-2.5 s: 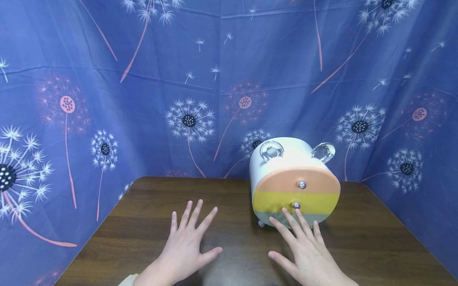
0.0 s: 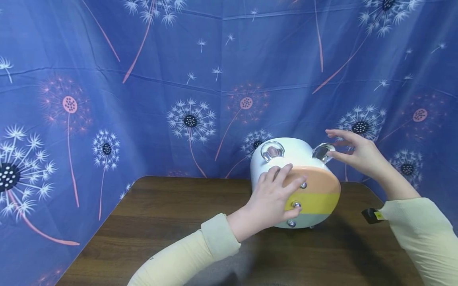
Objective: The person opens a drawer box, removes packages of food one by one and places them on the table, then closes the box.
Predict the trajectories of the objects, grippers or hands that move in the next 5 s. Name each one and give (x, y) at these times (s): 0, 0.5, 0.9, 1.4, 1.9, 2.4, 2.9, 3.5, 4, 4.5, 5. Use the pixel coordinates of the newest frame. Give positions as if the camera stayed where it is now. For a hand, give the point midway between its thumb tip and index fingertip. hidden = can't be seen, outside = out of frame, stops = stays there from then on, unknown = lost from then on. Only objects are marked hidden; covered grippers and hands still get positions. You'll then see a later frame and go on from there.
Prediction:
orange drawer with silver knob: (303, 180) (303, 180) (303, 180) (303, 180) (303, 180) (295, 176) (295, 176) (295, 176) (298, 181) (302, 186) (302, 190)
left hand: (310, 194) (318, 197) (322, 195) (325, 196) (326, 198) (316, 188) (314, 185) (315, 186) (319, 193) (323, 198) (326, 204)

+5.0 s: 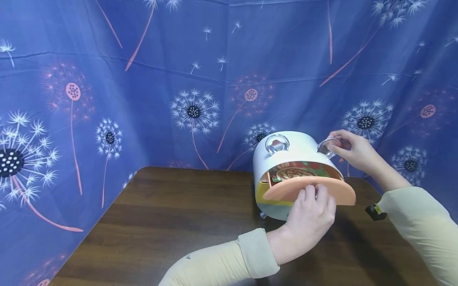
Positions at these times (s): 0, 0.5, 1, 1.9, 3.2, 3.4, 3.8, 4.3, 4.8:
orange drawer with silver knob: (309, 185) (310, 188) (312, 192) (315, 193) (323, 195) stops
left hand: (330, 199) (332, 204) (336, 209) (337, 210) (342, 186) (336, 179) (320, 167) (306, 163) (307, 170)

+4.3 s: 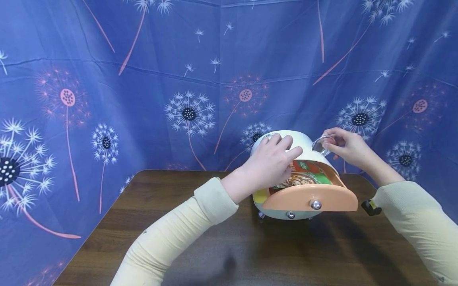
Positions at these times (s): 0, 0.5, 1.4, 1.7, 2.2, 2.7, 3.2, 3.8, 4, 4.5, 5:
left hand: (300, 161) (301, 168) (309, 182) (313, 187) (316, 192) (317, 194) (315, 192) (312, 188) (312, 187) (313, 185) (311, 175)

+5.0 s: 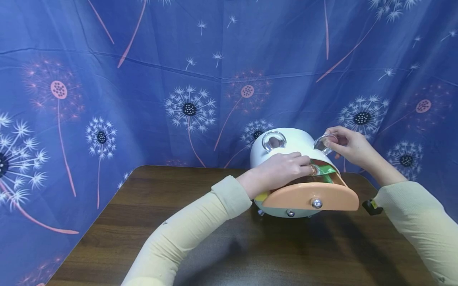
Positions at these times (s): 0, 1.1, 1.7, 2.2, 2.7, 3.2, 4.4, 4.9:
red and green food packet: (321, 170) (325, 170) (328, 173) (334, 175) (341, 175) (339, 174) (305, 148) (280, 136)
left hand: (314, 174) (315, 172) (319, 176) (323, 181) (325, 184) (323, 177) (289, 154) (272, 145)

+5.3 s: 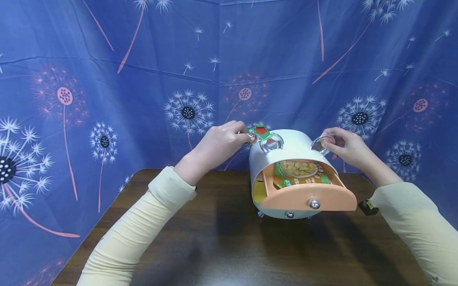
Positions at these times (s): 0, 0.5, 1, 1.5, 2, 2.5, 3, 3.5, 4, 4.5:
red and green food packet: (255, 133) (249, 138) (244, 144) (239, 150) (228, 151) (226, 153) (225, 155) (224, 159) (225, 166) (226, 175)
left hand: (252, 140) (246, 143) (243, 152) (239, 157) (236, 158) (234, 161) (233, 162) (233, 167) (234, 174) (235, 184)

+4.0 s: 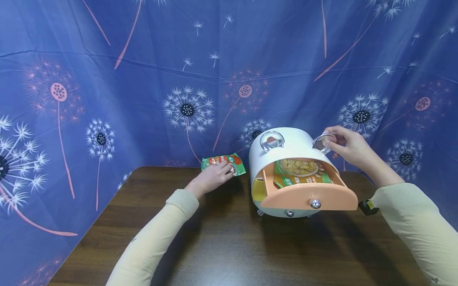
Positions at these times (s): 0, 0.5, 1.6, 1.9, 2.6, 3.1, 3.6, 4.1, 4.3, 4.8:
red and green food packet: (225, 164) (226, 174) (229, 182) (227, 181) (228, 180) (229, 181) (232, 183) stops
left hand: (233, 173) (235, 183) (234, 190) (235, 190) (236, 193) (235, 192) (234, 190) stops

